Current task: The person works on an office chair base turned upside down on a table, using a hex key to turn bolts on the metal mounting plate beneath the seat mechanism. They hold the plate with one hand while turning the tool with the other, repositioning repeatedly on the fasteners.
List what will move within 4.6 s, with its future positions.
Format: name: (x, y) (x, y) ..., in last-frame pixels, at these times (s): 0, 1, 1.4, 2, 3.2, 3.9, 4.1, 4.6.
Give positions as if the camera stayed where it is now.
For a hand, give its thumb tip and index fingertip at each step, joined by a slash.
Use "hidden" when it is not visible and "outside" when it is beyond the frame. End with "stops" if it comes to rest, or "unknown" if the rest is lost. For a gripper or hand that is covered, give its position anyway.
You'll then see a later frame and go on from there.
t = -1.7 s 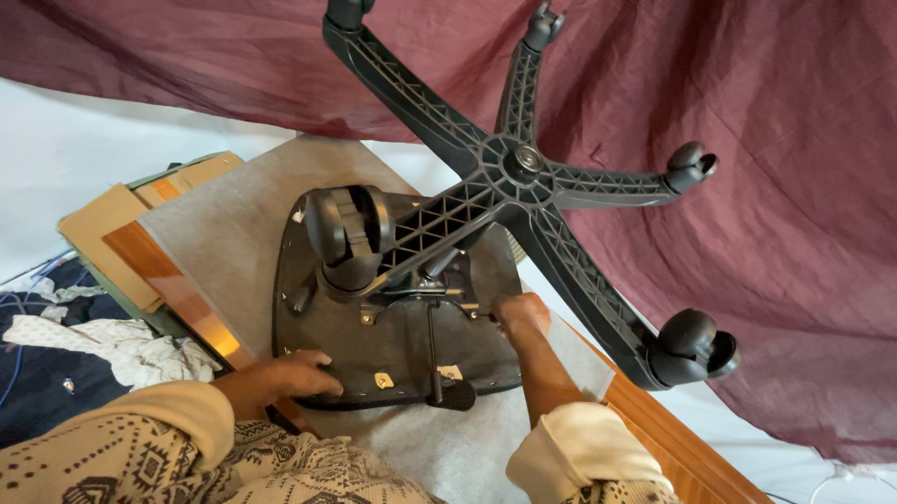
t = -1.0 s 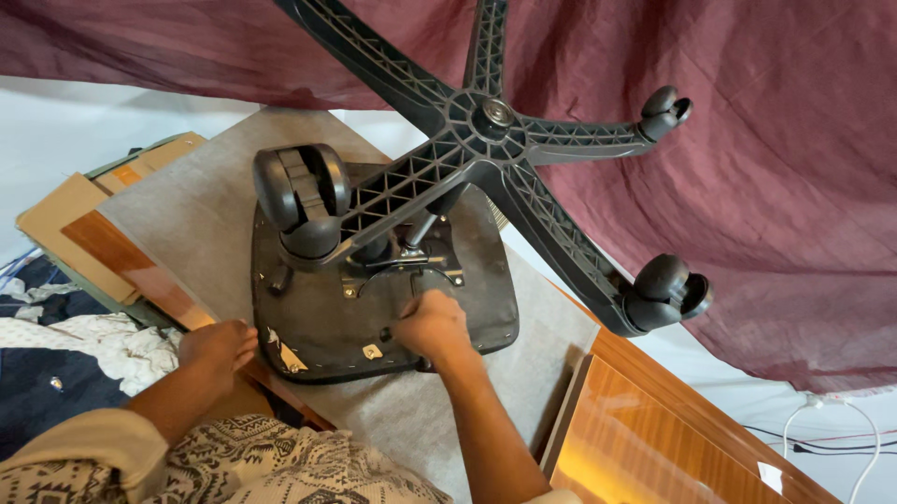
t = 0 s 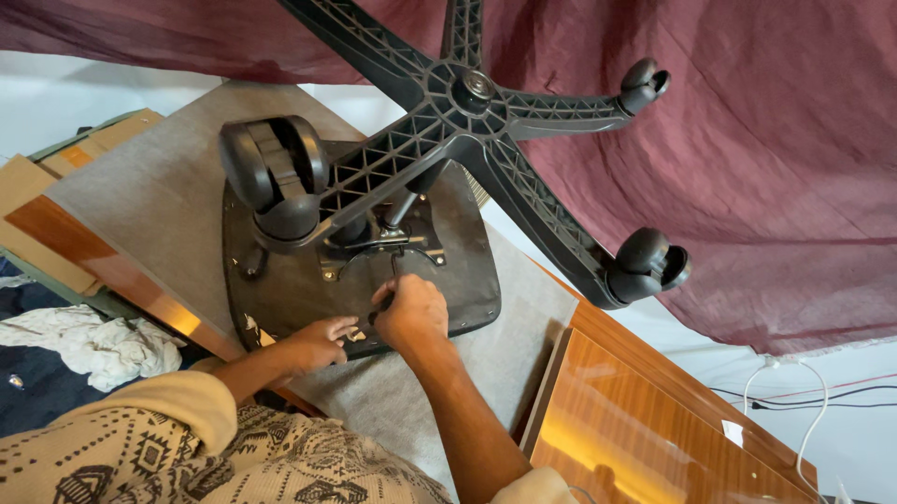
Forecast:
small dark hex key: (384, 301) hidden hidden hidden (357, 327) (351, 308) (352, 299) (378, 289)
left hand: (343, 365)/(355, 319) (376, 356)/(378, 338) (373, 329)/(366, 325) (383, 339)/(366, 355) (377, 334)/(382, 316) (366, 323)/(370, 308) (375, 320)/(369, 298) (398, 301)/(395, 284)
right hand: (377, 319)/(379, 304) (349, 304)/(370, 301) (352, 322)/(357, 315) (361, 320)/(371, 316) (349, 262)/(366, 250) (353, 248)/(363, 268) (362, 242)/(369, 261) (385, 228)/(386, 242)

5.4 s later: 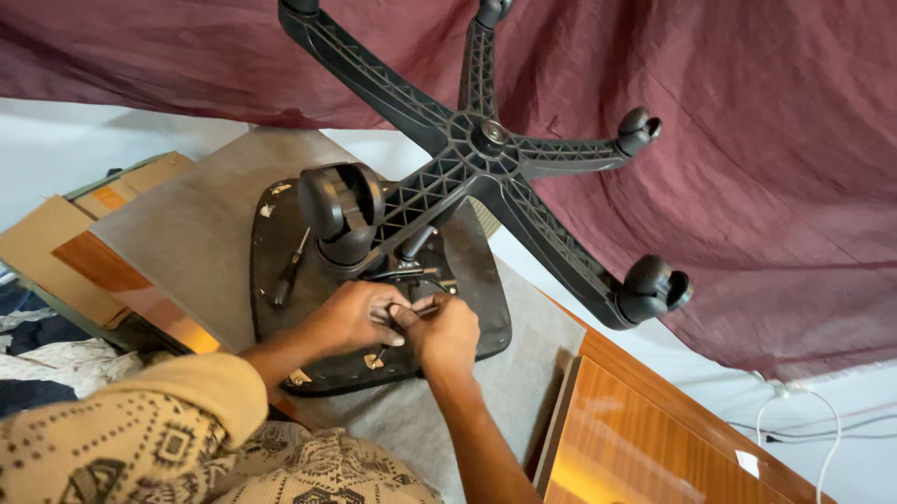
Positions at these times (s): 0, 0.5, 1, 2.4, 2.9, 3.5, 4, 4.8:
small dark hex key: (402, 319) (387, 332) (384, 324) (395, 328) (388, 322) (389, 334) (403, 327) (415, 309)
left hand: (400, 344)/(409, 317) (402, 359)/(425, 327) (397, 344)/(408, 322) (389, 344)/(407, 307) (392, 337)/(381, 321) (399, 355)/(404, 310) (399, 350)/(413, 283) (407, 344)/(427, 277)
right hand: (396, 310)/(417, 313) (387, 333)/(403, 326) (381, 324)/(399, 331) (390, 328)/(396, 318) (385, 329)/(397, 326) (391, 325)/(401, 333) (401, 329)/(402, 315) (398, 319)/(416, 298)

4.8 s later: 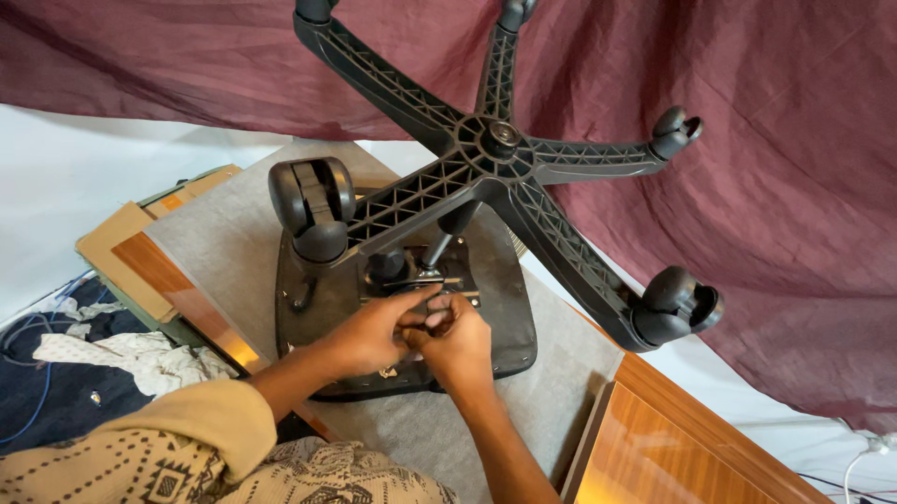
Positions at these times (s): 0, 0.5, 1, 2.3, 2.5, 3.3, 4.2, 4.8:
small dark hex key: (426, 318) (417, 322) (415, 327) (421, 333) (419, 331) (410, 325) (404, 328) (406, 333)
left hand: (416, 353)/(441, 285) (406, 357)/(425, 283) (405, 362)/(419, 294) (428, 367)/(439, 316) (421, 356)/(437, 292) (417, 359)/(424, 318) (400, 341)/(416, 319) (399, 349)/(413, 307)
right hand: (407, 327)/(428, 306) (403, 336)/(422, 300) (399, 329)/(409, 323) (408, 335)/(422, 333) (402, 337)/(426, 317) (403, 325)/(426, 333) (397, 338)/(418, 330) (397, 335)/(412, 311)

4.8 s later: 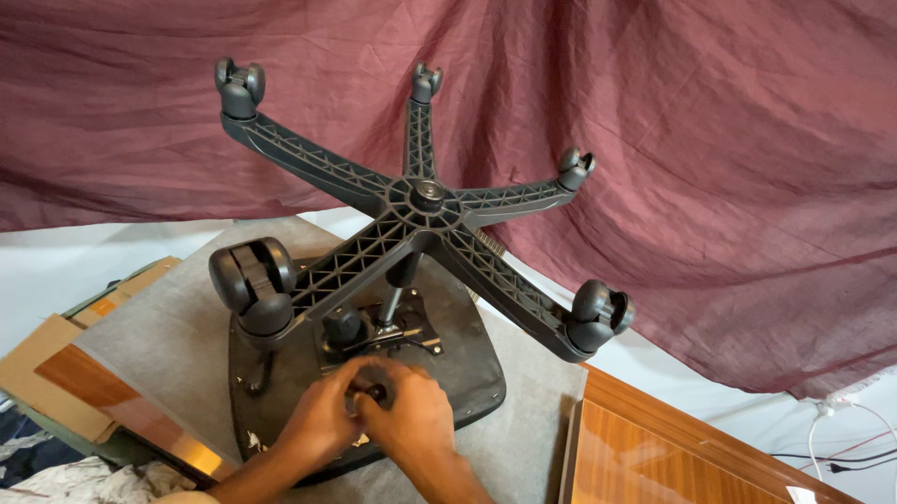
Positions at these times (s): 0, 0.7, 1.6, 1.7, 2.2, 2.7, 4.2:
left hand: (367, 411)/(375, 365) (393, 428)/(395, 368) (391, 433)/(390, 382) (389, 430)/(390, 370) (387, 420)/(387, 361) (377, 403)/(384, 358) (359, 399)/(365, 354)
right hand: (361, 396)/(374, 369) (385, 411)/(379, 388) (379, 395)/(391, 398) (375, 398)/(379, 392) (372, 391)/(396, 391) (368, 394)/(373, 382) (354, 401)/(378, 393)

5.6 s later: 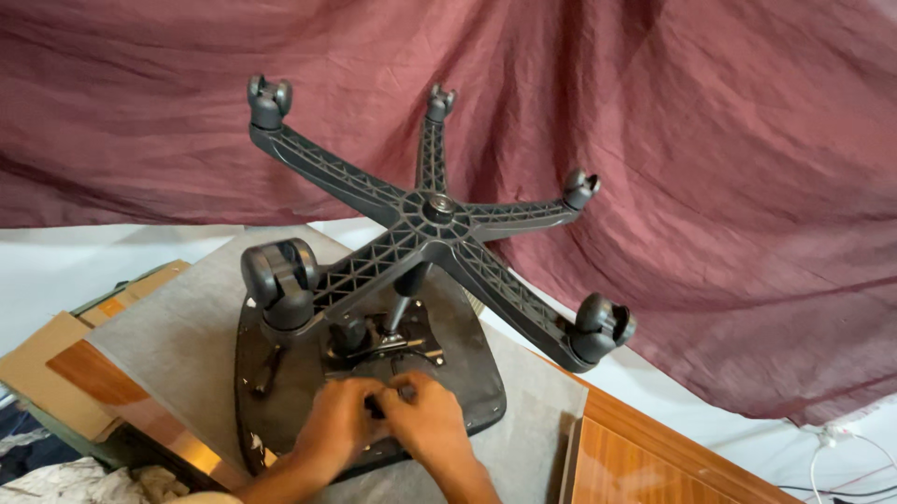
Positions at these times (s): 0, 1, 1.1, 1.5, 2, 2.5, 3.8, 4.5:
left hand: (397, 426)/(390, 399) (387, 435)/(389, 346) (388, 433)/(393, 354) (379, 412)/(386, 351) (387, 426)/(386, 358) (386, 434)/(389, 363) (386, 433)/(401, 370) (383, 411)/(399, 372)
right hand: (385, 399)/(395, 395) (367, 406)/(370, 395) (377, 408)/(377, 390) (379, 405)/(385, 399) (373, 393)/(399, 396) (376, 410)/(386, 398) (367, 416)/(387, 396) (374, 399)/(395, 398)

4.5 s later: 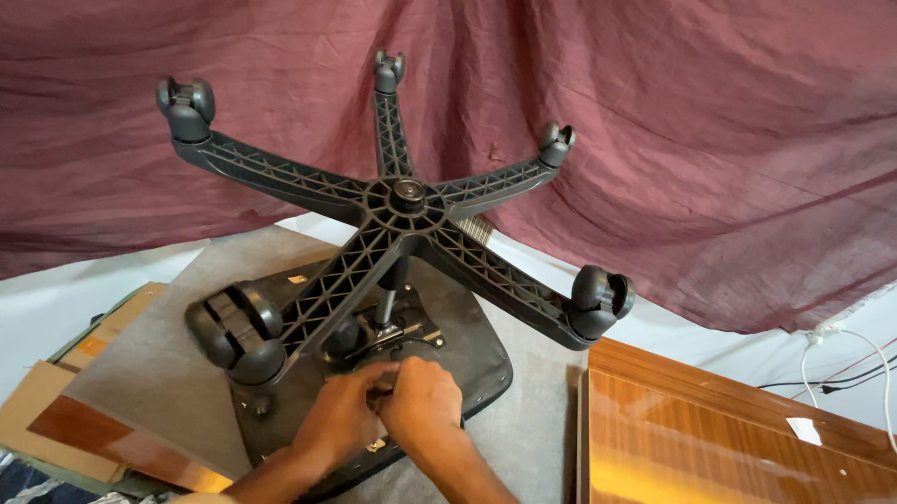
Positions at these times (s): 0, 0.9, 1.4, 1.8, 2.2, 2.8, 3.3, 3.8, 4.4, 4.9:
left hand: (390, 410)/(399, 368) (398, 430)/(400, 360) (396, 417)/(380, 346) (397, 422)/(395, 353) (396, 426)/(392, 355) (408, 430)/(398, 357) (411, 429)/(403, 378) (382, 420)/(378, 368) (390, 429)/(384, 378) (380, 424)/(366, 361)
right hand: (379, 401)/(400, 395) (392, 404)/(388, 389) (375, 392)/(382, 374) (386, 393)/(404, 373) (371, 407)/(375, 386) (374, 412)/(374, 399) (374, 397)/(387, 391) stops

